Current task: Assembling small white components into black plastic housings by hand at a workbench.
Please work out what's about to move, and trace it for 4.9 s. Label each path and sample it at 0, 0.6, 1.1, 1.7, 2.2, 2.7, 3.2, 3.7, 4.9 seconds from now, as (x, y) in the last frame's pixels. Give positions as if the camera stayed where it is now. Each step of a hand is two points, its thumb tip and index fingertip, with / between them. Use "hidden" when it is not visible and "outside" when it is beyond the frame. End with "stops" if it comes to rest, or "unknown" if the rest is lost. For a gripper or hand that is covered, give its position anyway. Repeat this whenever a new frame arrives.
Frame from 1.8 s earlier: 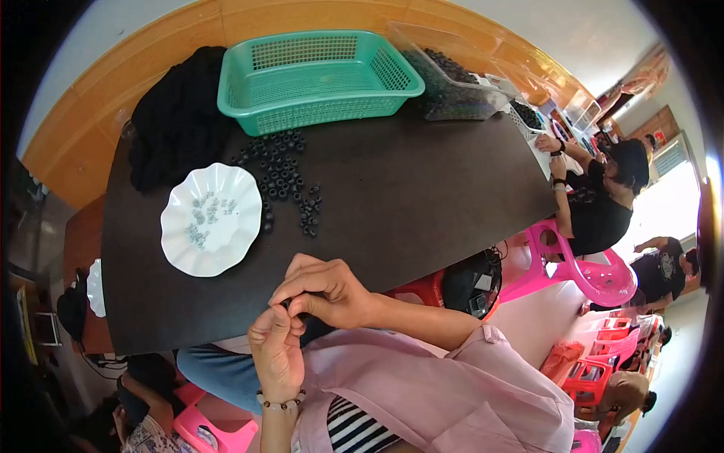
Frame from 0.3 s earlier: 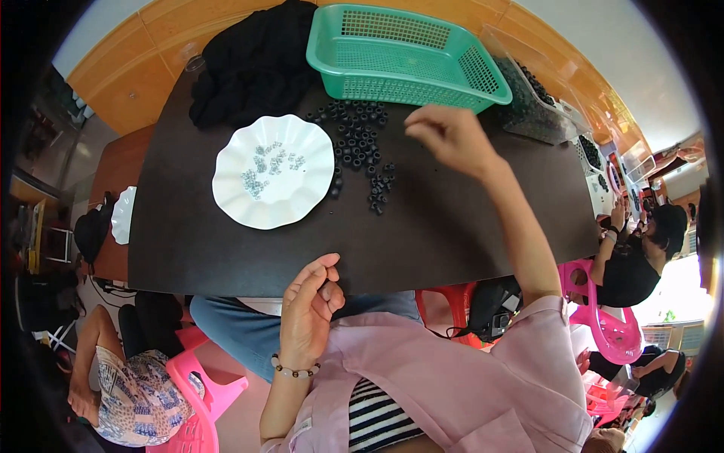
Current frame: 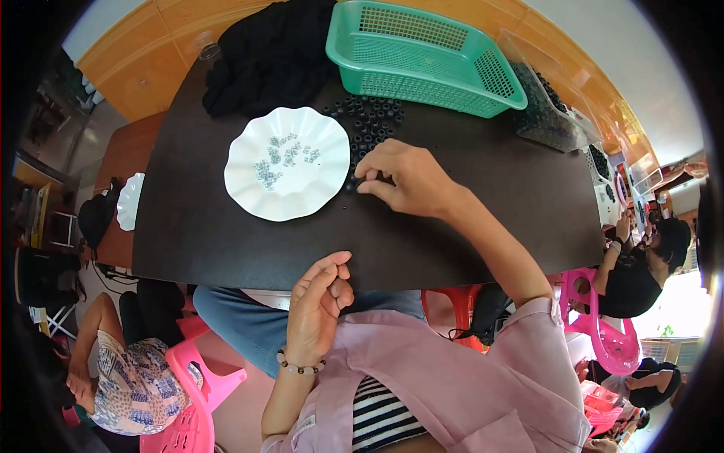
black plastic housing: hidden hidden (362, 259) (355, 271) (348, 258) (341, 245) (312, 205) (289, 173) (281, 172)
left hand: (329, 268)/(346, 256) (332, 266)/(351, 255) (339, 260)/(360, 261) (344, 277)/(356, 263) (344, 283)/(354, 268) (332, 248)/(349, 247) (295, 172)/(312, 169) (278, 173)/(293, 173) (271, 172)/(287, 173)
right hand: (367, 188)/(366, 174) (364, 195)/(365, 183) (369, 265)/(361, 250) (364, 282)/(358, 262) (357, 284)/(344, 268) (347, 253)/(336, 240) (307, 167)/(300, 158) (310, 160)/(301, 146) (253, 113)/(250, 112)

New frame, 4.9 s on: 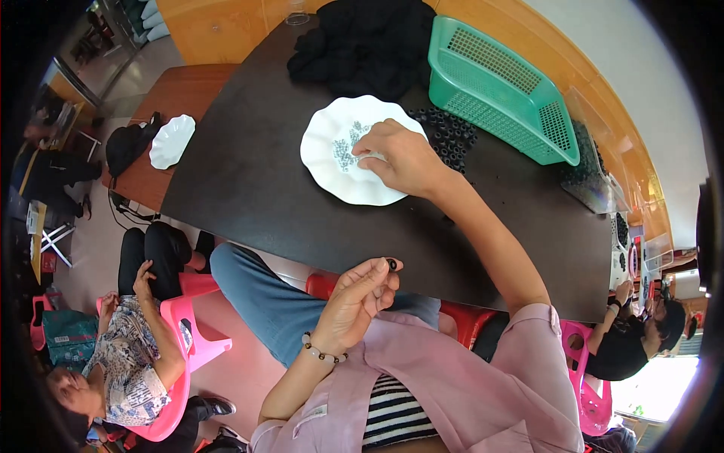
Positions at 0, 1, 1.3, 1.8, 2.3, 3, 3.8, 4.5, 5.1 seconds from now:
black plastic housing: (391, 265) (397, 271) (399, 276) (395, 272) (396, 271) (400, 272) (418, 277) (413, 283) (413, 293)
small black plastic plunger: hidden hidden hidden hidden hidden (486, 204) (440, 278) (430, 286) (420, 293)
left hand: (381, 263)/(397, 267) (391, 274)/(398, 265) (395, 280)/(402, 269) (386, 272)/(400, 272) (385, 267)/(401, 271) (389, 267)/(407, 273) (407, 276)/(420, 277) (402, 281)/(415, 277) (406, 289)/(410, 293)
right hand: (369, 160)/(364, 156) (418, 270)/(423, 263) (416, 273)/(424, 262) (475, 216)/(475, 212) (480, 189)/(477, 176) (491, 205)/(480, 199) (441, 284)/(446, 270) unknown

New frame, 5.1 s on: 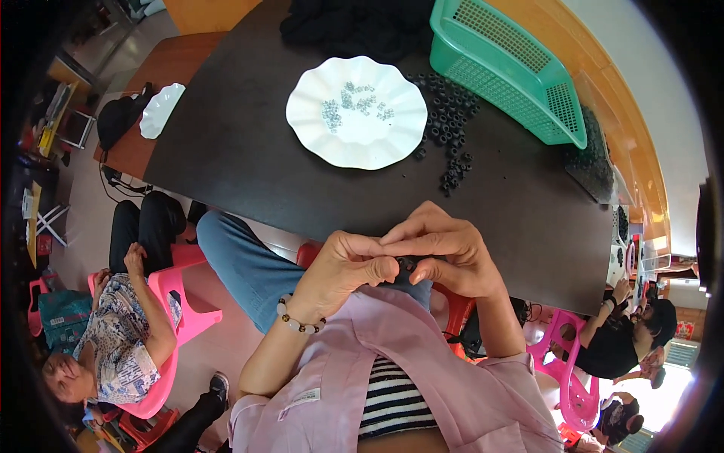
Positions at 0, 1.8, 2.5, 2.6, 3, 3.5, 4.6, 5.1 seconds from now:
black plastic housing: (403, 266) (395, 267) (396, 249) (398, 249) (403, 250) hidden hidden hidden
left hand: (395, 261)/(400, 266) (388, 268)/(394, 266) (388, 255)/(396, 254) (387, 252)/(397, 248) (390, 251)/(403, 248) (390, 240)/(407, 237) stops
right hand: (411, 281)/(395, 247) (397, 280)/(380, 258) (397, 275)/(381, 234) (405, 279)/(387, 223) (397, 273)/(399, 237) (468, 218)/(475, 198) (514, 144)/(524, 139) (450, 156)/(465, 152)

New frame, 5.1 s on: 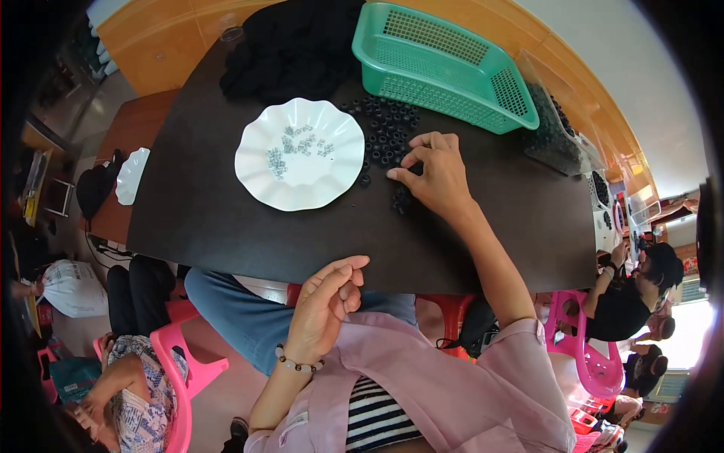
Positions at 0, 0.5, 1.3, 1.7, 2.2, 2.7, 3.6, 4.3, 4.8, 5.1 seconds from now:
black plastic housing: hidden (375, 239) (350, 261) (330, 276) (338, 278) (345, 282) (330, 286) (330, 279) (334, 279) (337, 281)
left hand: (346, 269)/(363, 260) (341, 258)/(366, 252) (331, 266)/(358, 260) (317, 274)/(342, 272) (324, 280)/(342, 277) (326, 283)/(346, 277) (318, 286)/(337, 290) (314, 276)/(337, 283) stops
right hand: (397, 174)/(411, 166) (377, 251)/(380, 226) (343, 278)/(347, 255) (338, 291)/(332, 266) (344, 289)/(341, 271) (353, 292)/(349, 275) (447, 196)/(442, 186) (376, 173)/(369, 165) (323, 159)/(321, 151) (325, 161)/(323, 157)

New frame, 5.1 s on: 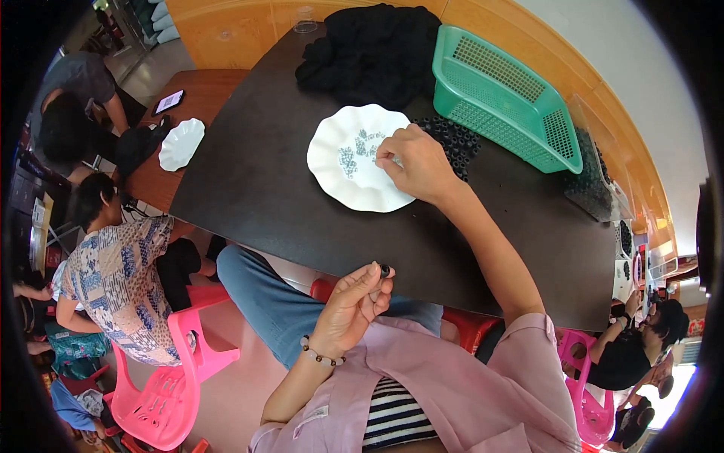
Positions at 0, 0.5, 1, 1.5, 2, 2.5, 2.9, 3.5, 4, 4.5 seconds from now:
black plastic housing: (385, 271) (384, 271) (389, 280) (402, 280) (394, 277) (386, 274) (388, 263) stops
left hand: (370, 265)/(389, 272) (374, 268)/(387, 269) (383, 280)/(389, 272) (398, 286)/(405, 274) (400, 284)/(415, 282) (374, 270)/(389, 279) (375, 257)/(392, 266) (371, 259)/(392, 268) stops
right hand: (387, 162)/(387, 158) (413, 273)/(415, 268) (410, 280)/(413, 274) (416, 287)/(416, 279) (407, 291)/(412, 276) (480, 215)/(480, 215) (493, 199)/(490, 193) (477, 195)/(477, 189) (481, 194)/(477, 183) (472, 193)/(470, 185)

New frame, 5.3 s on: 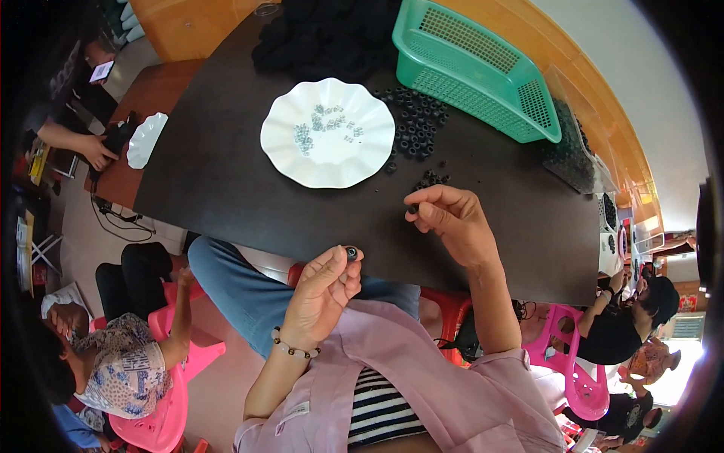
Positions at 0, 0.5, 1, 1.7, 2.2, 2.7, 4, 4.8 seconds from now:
black plastic housing: (351, 253) (352, 254) (351, 254) (362, 258) (367, 263) (367, 269) (363, 265) (369, 272)
tiny silvery spring: (352, 253) (353, 254) (352, 254) (362, 258) (368, 263) hidden hidden hidden
small black plastic plunger: (412, 210) (388, 229) (386, 236) (380, 256) (377, 262) (375, 269) stops
left hand: (335, 248)/(355, 255) (336, 250)/(358, 256) (338, 252)/(359, 256) (345, 255)/(366, 259) (350, 263)/(367, 264) (357, 269)/(369, 264) (353, 262)/(367, 264) (365, 271)/(368, 276)
right hand: (420, 205)/(409, 199) (395, 228)/(385, 219) (394, 237)/(384, 224) (389, 258)/(383, 247) (382, 268)/(378, 252) (379, 275)/(378, 259) (372, 274)/(361, 252) (380, 278)/(357, 256)

